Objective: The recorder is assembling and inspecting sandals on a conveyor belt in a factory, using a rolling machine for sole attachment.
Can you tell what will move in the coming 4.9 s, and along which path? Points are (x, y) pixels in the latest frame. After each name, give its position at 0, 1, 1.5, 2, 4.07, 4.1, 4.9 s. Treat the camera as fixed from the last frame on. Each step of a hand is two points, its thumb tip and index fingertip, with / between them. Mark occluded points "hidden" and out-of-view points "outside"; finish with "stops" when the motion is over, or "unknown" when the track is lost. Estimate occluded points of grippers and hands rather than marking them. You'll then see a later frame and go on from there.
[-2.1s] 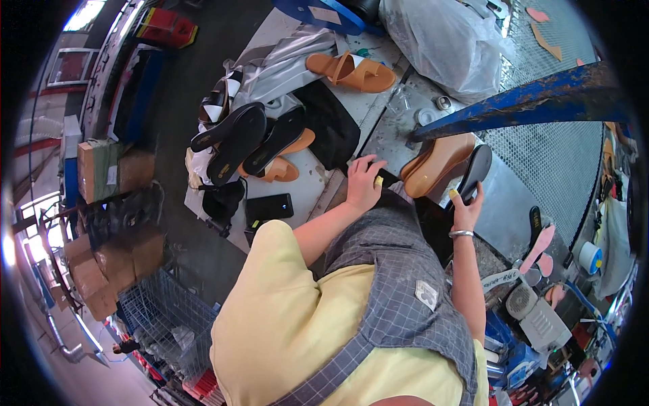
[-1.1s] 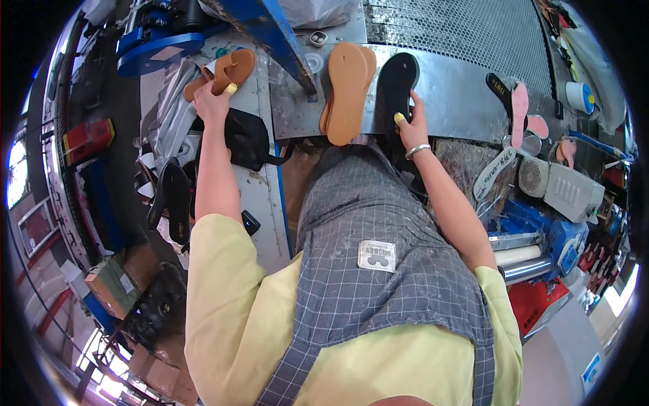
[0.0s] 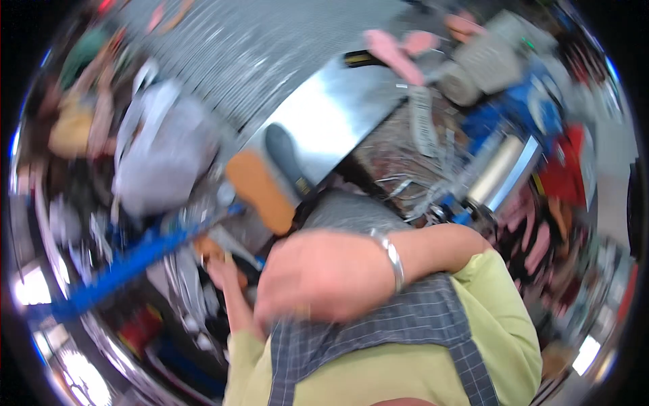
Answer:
tan insole with pink backing: hidden (559, 218) (559, 218) (559, 218) (555, 214) (555, 215) (564, 245)
stack of black pink-backed insoles: hidden hidden (552, 226) (552, 226) (537, 219) (538, 220) (550, 262)
small bunch of tan insoles: hidden hidden hidden hidden (561, 238) (562, 238) (571, 270)
tan buckle sandal: hidden hidden hidden (577, 239) (566, 218) (567, 218) (580, 257)
tan sandal with white band: hidden hidden hidden hidden (565, 225) (565, 226) (586, 268)
black sandal with white band: hidden hidden hidden hidden (550, 243) (551, 243) (528, 254)
left hand: (224, 256)/(216, 252) (417, 256)/(429, 240) (489, 271)/(492, 253) (544, 219)/(530, 210) (555, 203)/(549, 208) (555, 203)/(550, 208) (575, 237)/(566, 232)
right hand: (302, 298)/(272, 306) (506, 267)/(512, 260) (524, 294)/(526, 288) (553, 294)/(546, 290) (559, 221)/(554, 215) (559, 222)/(555, 216) (573, 254)/(569, 247)

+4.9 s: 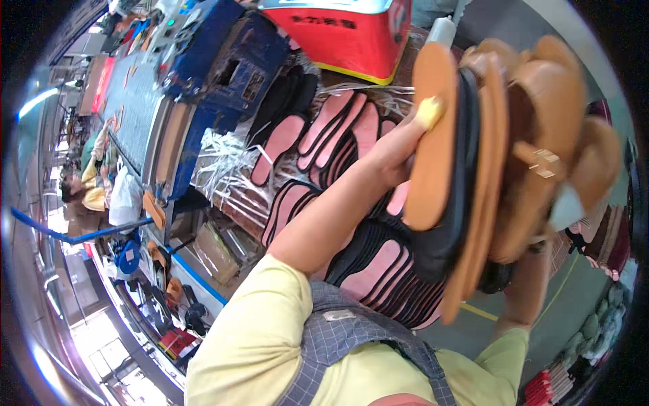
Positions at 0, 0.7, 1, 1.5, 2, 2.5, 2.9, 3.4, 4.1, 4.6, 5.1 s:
tan insole with pink backing: (431, 137) (258, 159) (257, 160) (262, 158) (286, 184) (366, 229) (349, 231) stops
stack of black pink-backed insoles: (456, 193) (266, 198) (254, 195) (264, 179) (270, 169) (274, 175) (254, 176) (250, 178) (263, 170) (272, 176) (231, 188)
small bunch of black insoles: hidden hidden hidden hidden hidden hidden hidden hidden (250, 166) (232, 159) (213, 185)
small bunch of tan insoles: (485, 193) (295, 190) (281, 183) stops
tan buckle sandal: (537, 147) (295, 173) stops
tan sandal with white band: (583, 178) (309, 184) (301, 187) (301, 187) (301, 187) (301, 187) (301, 187) (301, 187) hidden hidden hidden
black sandal with white band: (407, 193) (305, 226) hidden hidden hidden (306, 225) stops
left hand: (429, 101)/(441, 109) (259, 163)/(251, 135) (254, 163)/(248, 138) (252, 169)/(249, 147) (263, 174)/(246, 149) (254, 161)/(255, 143) (234, 160)/(259, 163) (239, 165)/(258, 154) (246, 172)/(247, 148) (230, 162)/(236, 148) (207, 190)/(221, 172)
right hand: (545, 158)/(529, 147) (335, 202)/(349, 192) (249, 204)/(270, 187) (254, 195)/(271, 175) (268, 205)/(288, 199) (341, 249)/(359, 244) (259, 222)/(275, 211) (254, 193)/(252, 174) (253, 187)/(267, 175) (250, 191)/(268, 174) (214, 217)/(223, 192)

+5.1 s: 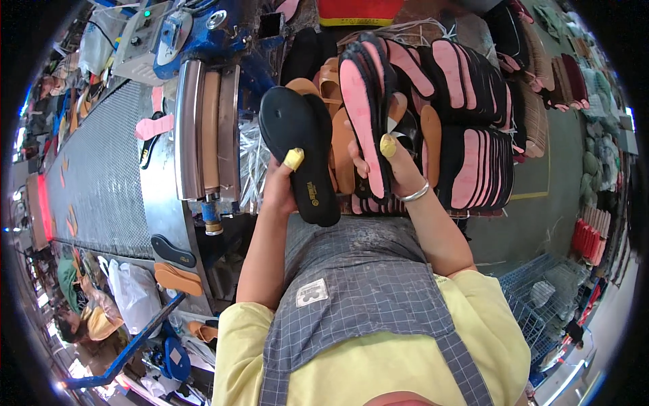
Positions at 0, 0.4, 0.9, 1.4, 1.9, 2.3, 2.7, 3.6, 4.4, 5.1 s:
stack of black pink-backed insoles: (367, 112) (354, 137) (253, 203) (309, 237) (309, 226) (322, 219) (309, 220) hidden (201, 168) (201, 168)
small bunch of black insoles: (300, 150) (302, 147) (231, 204) (232, 226) (244, 196) (238, 195) (233, 213) (164, 216) (162, 197) (274, 168)
tan insole with pink backing: (309, 93) (313, 77) (260, 115) (208, 162) (258, 209) (256, 204) (212, 215) (173, 229) (180, 198) (398, 176)
left hand: (302, 154)/(298, 136) (324, 181)/(302, 148) (251, 255)/(249, 205) (223, 250)/(252, 218) (276, 261)/(284, 219) (275, 254)/(275, 212) (236, 258)/(236, 217) (174, 224)/(179, 212) (179, 212)/(187, 205) (227, 207)/(216, 199)
right hand: (382, 141)/(350, 127) (330, 214)/(358, 142) (259, 270)/(274, 196) (273, 301)/(283, 238) (287, 284)/(320, 214) (289, 285)/(306, 217) (274, 285)/(290, 229) (210, 253)/(214, 214) (183, 221)/(184, 207) (374, 184)/(388, 181)

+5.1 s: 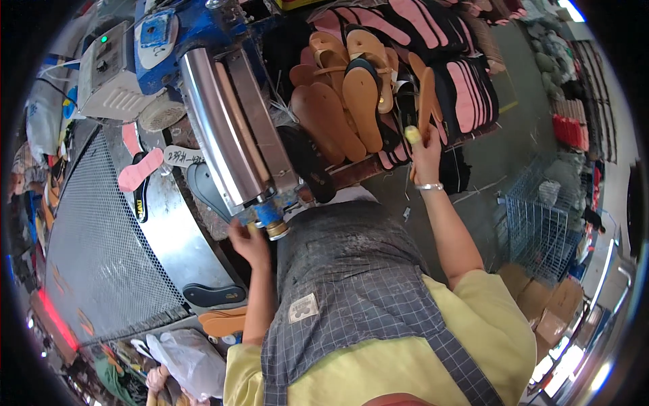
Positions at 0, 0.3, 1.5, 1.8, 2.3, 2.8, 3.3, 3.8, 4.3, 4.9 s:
tan insole with pink backing: (423, 117) (385, 104) (423, 108) (444, 104) (483, 100) (437, 111) (321, 218) (230, 194) (326, 212) (427, 102)
single black insole with gold logo: (362, 69) (362, 69) (386, 90) (413, 87) (460, 77) (412, 94) (278, 257) (223, 264) (203, 195) hidden
small bunch of tan insoles: (330, 122) (330, 122) (320, 112) (319, 120) (419, 108) stops
left hand: (256, 219)/(239, 216) (360, 137)/(344, 123) (331, 113)/(292, 111) (322, 110)/(287, 111) (414, 109)/(393, 80) (409, 126)/(395, 111) (294, 257)/(282, 253) (243, 260)/(233, 255) (226, 213)/(202, 219) (374, 138)/(360, 125)
right hand: (408, 131)/(414, 126) (381, 133)/(388, 119) (405, 138)/(412, 124) (421, 131)/(427, 117) (464, 113)/(467, 101) (427, 148)/(428, 132) (333, 217)/(321, 212) (245, 209)/(240, 198) (342, 206)/(332, 200) (430, 117)/(433, 107)

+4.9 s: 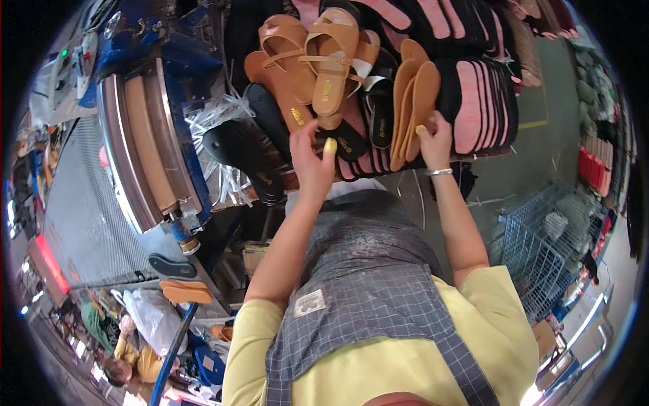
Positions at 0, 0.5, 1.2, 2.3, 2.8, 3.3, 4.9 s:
tan buckle sandal: (332, 63) (326, 62) (231, 110) (247, 161) (296, 103) (284, 100) (285, 19)
tan buckle sandal: (288, 53) (288, 53) (288, 53) (288, 53) (288, 53) (288, 53) (313, 14)
tan sandal with white band: (363, 59) (361, 57) (383, 59) (389, 56) stops
pair of tan insoles: (281, 93) (281, 93) (281, 93) (262, 79) (472, 115) (473, 104) (481, 90)
left hand: (332, 145)/(316, 128) (337, 106)/(306, 83) (270, 133)/(248, 130) (273, 193)/(260, 183) (296, 144)/(291, 136) (289, 136)/(285, 130) (297, 39)/(299, 42)
right hand: (421, 127)/(428, 115) (351, 96)/(352, 85) (392, 70)/(402, 52) (281, 93)/(288, 81) (479, 118)/(483, 98) (479, 112)/(491, 101) (482, 99)/(476, 82)

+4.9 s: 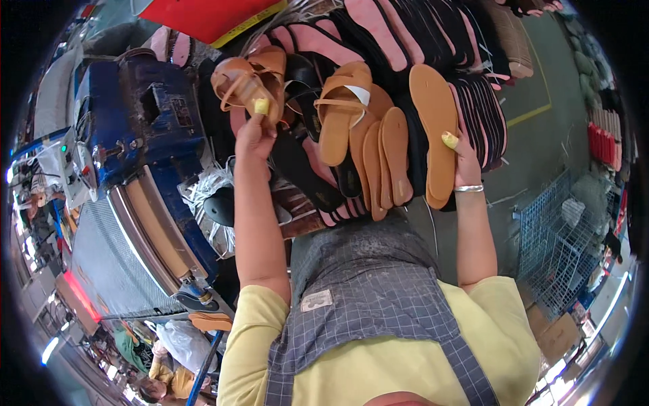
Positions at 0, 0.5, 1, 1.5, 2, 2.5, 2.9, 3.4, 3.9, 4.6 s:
tan insole with pink backing: (396, 154) (396, 154) (396, 154) (396, 154) (396, 154) (396, 154) (396, 154) (396, 154) (401, 143) (428, 122)
tan buckle sandal: (243, 91) (232, 144) (274, 196) (258, 230) (159, 336) (128, 309) (120, 309) (164, 308) (145, 315) (124, 299)
tan buckle sandal: (270, 76) (265, 110) (305, 160) (282, 198) (143, 324) (119, 292) (114, 289) (169, 283) (139, 294) (111, 292)
pair of tan insoles: (437, 132) (449, 168) (400, 182) (364, 200) (282, 226) (311, 225) (320, 171) (238, 110) (245, 129) (245, 129)
left hand: (261, 106)/(265, 106) (277, 176)/(276, 157) (320, 235)/(319, 210) (308, 272)/(311, 243) (202, 353)/(186, 324) (163, 323)/(149, 296) (162, 336)/(147, 295) (211, 341)/(197, 300) (195, 339)/(184, 315) (147, 311)/(139, 292)
right hand: (446, 135)/(441, 112) (457, 166)/(446, 142) (405, 189)/(385, 175) (369, 218)/(345, 195) (301, 229)/(275, 220) (326, 224)/(322, 192) (318, 172)/(333, 143) (253, 128)/(255, 104) (385, 166)/(408, 143) (400, 159)/(429, 141)

